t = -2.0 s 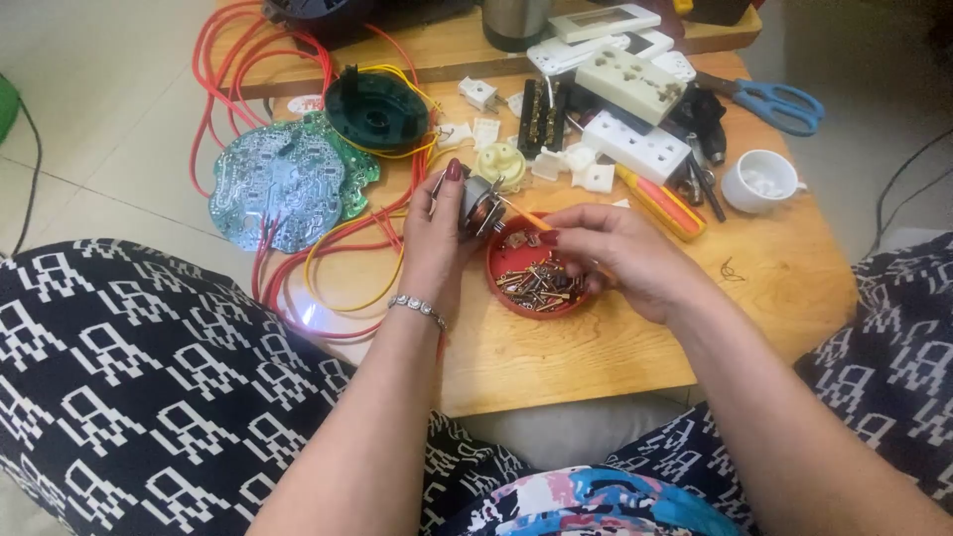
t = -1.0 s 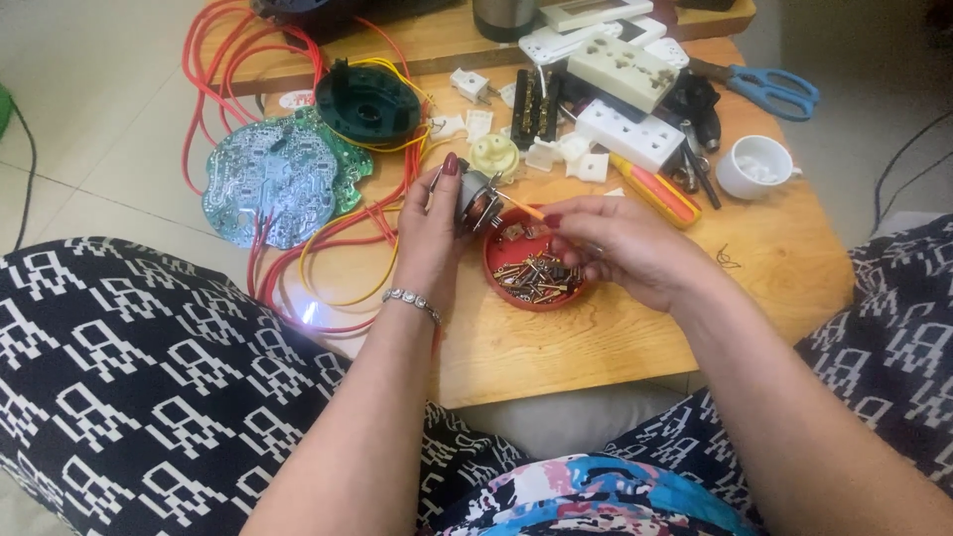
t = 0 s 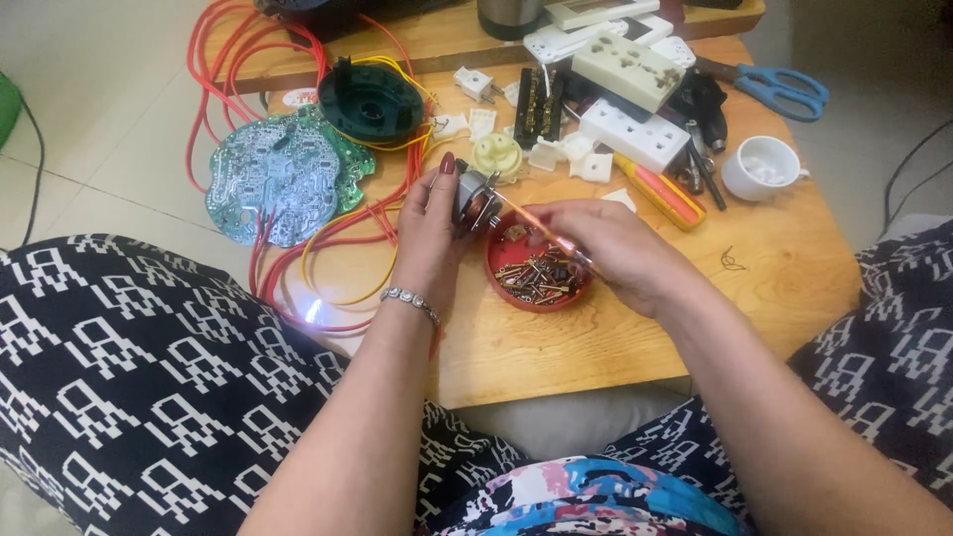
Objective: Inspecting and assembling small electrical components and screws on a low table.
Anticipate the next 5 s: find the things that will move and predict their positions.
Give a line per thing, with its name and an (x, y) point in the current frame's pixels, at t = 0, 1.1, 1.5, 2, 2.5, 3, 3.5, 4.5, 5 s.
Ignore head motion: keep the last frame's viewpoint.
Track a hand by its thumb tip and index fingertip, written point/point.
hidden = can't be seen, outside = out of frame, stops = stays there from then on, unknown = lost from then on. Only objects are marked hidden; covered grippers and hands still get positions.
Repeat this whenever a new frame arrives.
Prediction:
orange tester screwdriver: (545, 229) (533, 220) (543, 228) (552, 229) (561, 190) (561, 190) (576, 199) (522, 224) (505, 226)
grey motor stator with copper coils: (472, 198) (474, 198) (476, 200) (479, 199) (482, 198) (492, 202) (477, 195) (452, 180) (451, 186)
motor rotor with bracket: (485, 211) (488, 212) (488, 214) (493, 212) (496, 214) (502, 221) (490, 208) (471, 181) (471, 189)
left hand: (453, 160)/(454, 168) (456, 155)/(459, 164) (456, 159)/(457, 167) (461, 157)/(461, 164) (469, 160)/(463, 158) (484, 167)/(473, 156) (458, 158)/(449, 157) (420, 163)/(425, 172) (417, 152)/(436, 153)
right hand: (548, 229)/(525, 212) (553, 235)/(529, 208) (545, 254)/(523, 207) (549, 251)/(538, 214) (541, 214)/(530, 207) (530, 217)/(529, 207) (557, 231)/(553, 222) (542, 245)/(521, 224) (530, 245)/(505, 226)

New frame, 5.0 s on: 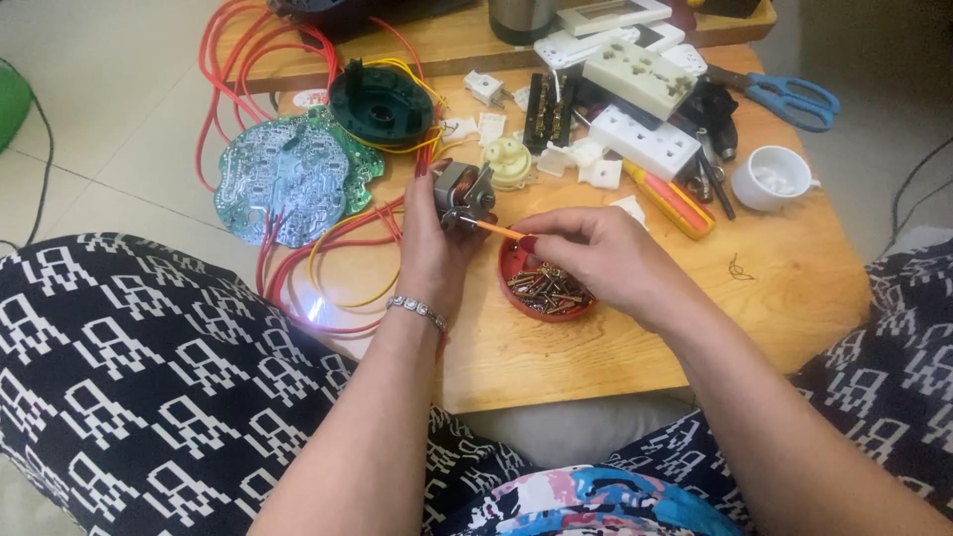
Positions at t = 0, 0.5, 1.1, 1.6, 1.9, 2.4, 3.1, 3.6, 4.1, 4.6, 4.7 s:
orange tester screwdriver: (514, 234) (511, 234) (506, 243) (508, 245) (515, 243) (532, 252) (534, 243) (538, 244) (530, 240) (540, 233) (544, 235)
motor rotor with bracket: (479, 195) (479, 193) (485, 195) (486, 201) (478, 196) (490, 200) (493, 203) stops
left hand: (426, 157)/(444, 158) (429, 157)/(447, 153) (431, 156)/(445, 153) (438, 157)/(453, 156) (428, 160)/(439, 157) (434, 156)/(443, 158) (439, 160)/(446, 161) (453, 163)/(446, 158) stops
right hand: (538, 254)/(513, 234) (539, 251)/(514, 232) (527, 250)/(509, 242) (529, 266)/(507, 241) (524, 252)/(502, 235) (544, 240)/(517, 239) (534, 261)/(518, 234) (553, 239)/(536, 263) (549, 242)/(535, 267) (553, 250)/(535, 229) (549, 258)/(531, 224)

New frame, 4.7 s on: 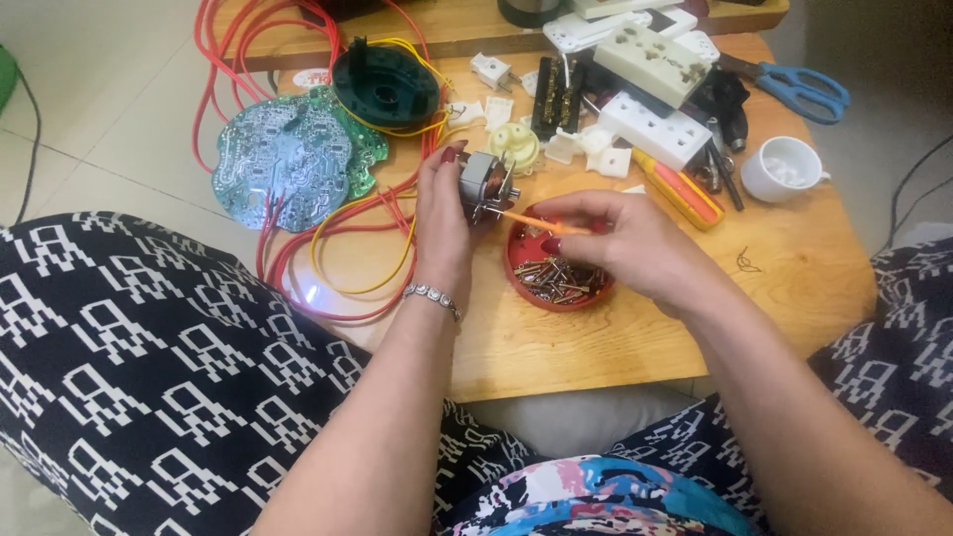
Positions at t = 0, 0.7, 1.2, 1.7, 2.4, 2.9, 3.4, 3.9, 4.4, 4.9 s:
left hand: (454, 154)/(459, 142) (455, 153)/(459, 141) (454, 157)/(456, 144) (473, 160)/(458, 141) (493, 155)/(464, 140) (489, 157)/(463, 140) (491, 157)/(463, 140) (492, 158)/(463, 140) (498, 160)/(463, 138) (501, 163)/(468, 139)
right hand: (556, 250)/(538, 215) (562, 241)/(541, 218) (563, 249)/(545, 224) (556, 253)/(544, 231) (565, 252)/(543, 222) (569, 273)/(554, 239) (575, 229)/(548, 223) (569, 238)/(547, 216) (570, 252)/(553, 218) (567, 256)/(550, 227)

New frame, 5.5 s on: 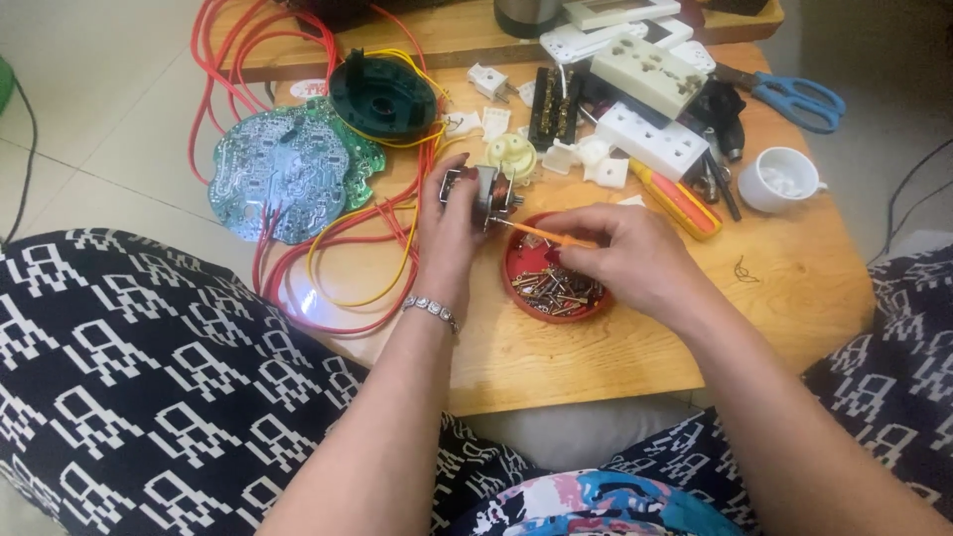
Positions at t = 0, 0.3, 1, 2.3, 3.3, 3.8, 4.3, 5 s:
orange tester screwdriver: (554, 237) (554, 231) (575, 202) (602, 185) (577, 179) (585, 178) (573, 189) (576, 185)
grey motor stator with copper coils: (482, 194) (480, 189) (506, 180) (496, 181) (530, 185) (552, 188) (538, 189) (538, 186)
metal motor end bracket: (451, 185) (450, 176) (467, 176) (458, 179) (493, 176) (517, 181) stops
motor rotor with bracket: (508, 198) (506, 192) (531, 180) (523, 179) (557, 185) (559, 190) stops
left hand: (479, 172)/(466, 151) (465, 171)/(461, 150) (500, 167)/(474, 136) (478, 158)/(461, 140) (516, 173)/(509, 135) (505, 154)/(521, 122) (497, 160)/(522, 157) (495, 150)/(518, 154)
right hand: (561, 265)/(546, 230) (564, 260)/(545, 224) (542, 222)/(542, 216) (577, 215)/(578, 207) (547, 191)/(547, 192) (550, 189)/(552, 189) (522, 224)/(539, 172) (522, 219)/(546, 165)

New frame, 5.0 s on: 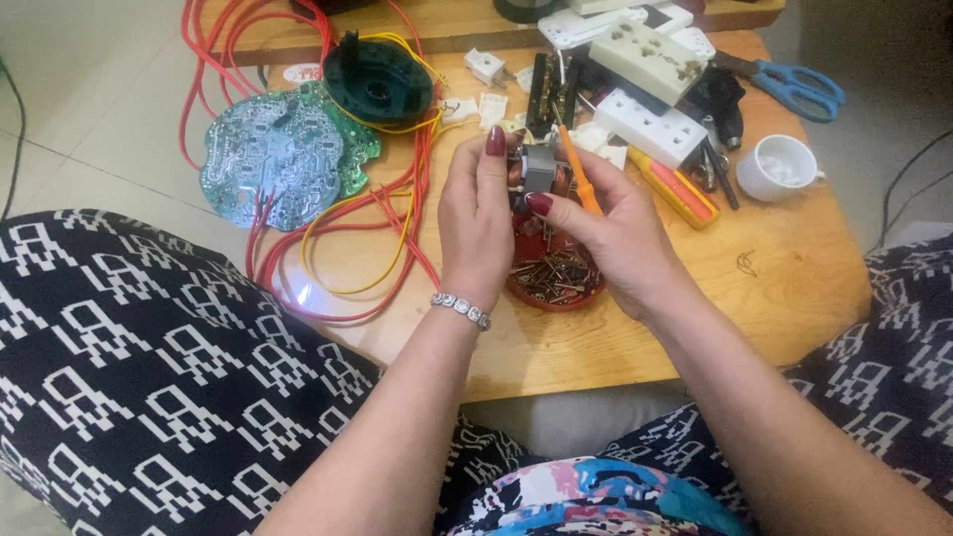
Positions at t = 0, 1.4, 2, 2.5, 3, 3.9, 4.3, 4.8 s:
orange tester screwdriver: (578, 171) (609, 160) (607, 161) (594, 163) (591, 157) (598, 157) (615, 148) (632, 148)
grey motor stator with copper coils: (539, 171) (570, 168) (567, 168) (530, 169) (533, 169) (525, 168) (510, 163) (487, 169)
metal motor end bracket: (514, 171) (458, 156) (469, 149) stops
motor rotor with bracket: (563, 177) (542, 164) (543, 160) (557, 166) (562, 168) (555, 165) (553, 168) (568, 162)
left hand: (495, 133)/(518, 138) (465, 175)/(448, 139) (519, 134)/(524, 128) (532, 142)/(522, 134) (536, 148)/(526, 136) (529, 144)/(519, 142) (517, 133)/(502, 126) (470, 117)/(488, 137)
right hand: (523, 206)/(548, 150) (561, 182)/(582, 156) (558, 182)/(578, 153) (543, 192)/(561, 143) (544, 188)/(560, 157) (543, 185)/(561, 157) (573, 166)/(576, 169) (589, 154)/(594, 172)

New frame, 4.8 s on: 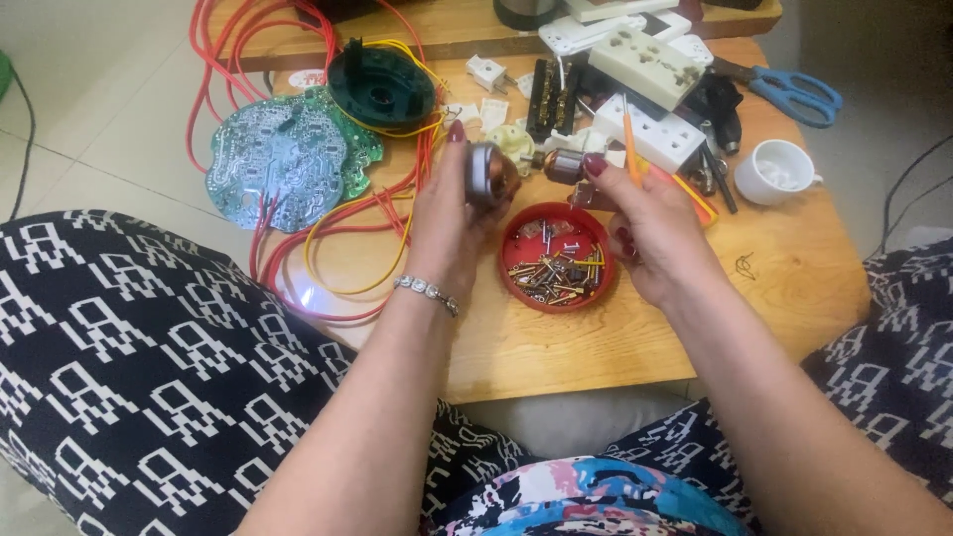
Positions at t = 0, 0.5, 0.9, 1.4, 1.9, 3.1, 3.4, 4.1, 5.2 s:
orange tester screwdriver: (631, 153) (622, 156) (607, 153) (616, 150) (618, 147) (616, 176) (600, 194) stops
grey motor stator with copper coils: (488, 174) (527, 228) (519, 229) (477, 212) (456, 215) (470, 211) (464, 187) (465, 191) (468, 175)
motor rotor with bracket: (569, 167) (579, 150) (553, 160) (481, 149) (435, 157) (450, 147) stops
red bowl of screws: (555, 256) (555, 256) (555, 256) (555, 256) (555, 256) (557, 255) (556, 257) (553, 232) (549, 233)
long silver screw: (545, 237) (545, 237) (545, 237) (545, 237) (545, 237) (545, 237) (545, 237) (551, 214) (546, 216)
left hand: (472, 124)/(489, 143) (560, 191)/(538, 150) (562, 171)/(543, 161) (476, 148)/(469, 167) (439, 164)/(416, 175) (465, 172)/(449, 168) (434, 143)/(463, 156) (480, 170)/(445, 154) (454, 191)/(438, 165)
right hand: (589, 159)/(594, 177) (578, 163)/(595, 170) (565, 167)/(581, 172) (574, 164)/(587, 141) (585, 154)/(583, 140) (583, 208)/(588, 186) (578, 231)/(593, 222) (595, 217)/(602, 216) (590, 218)/(598, 214)

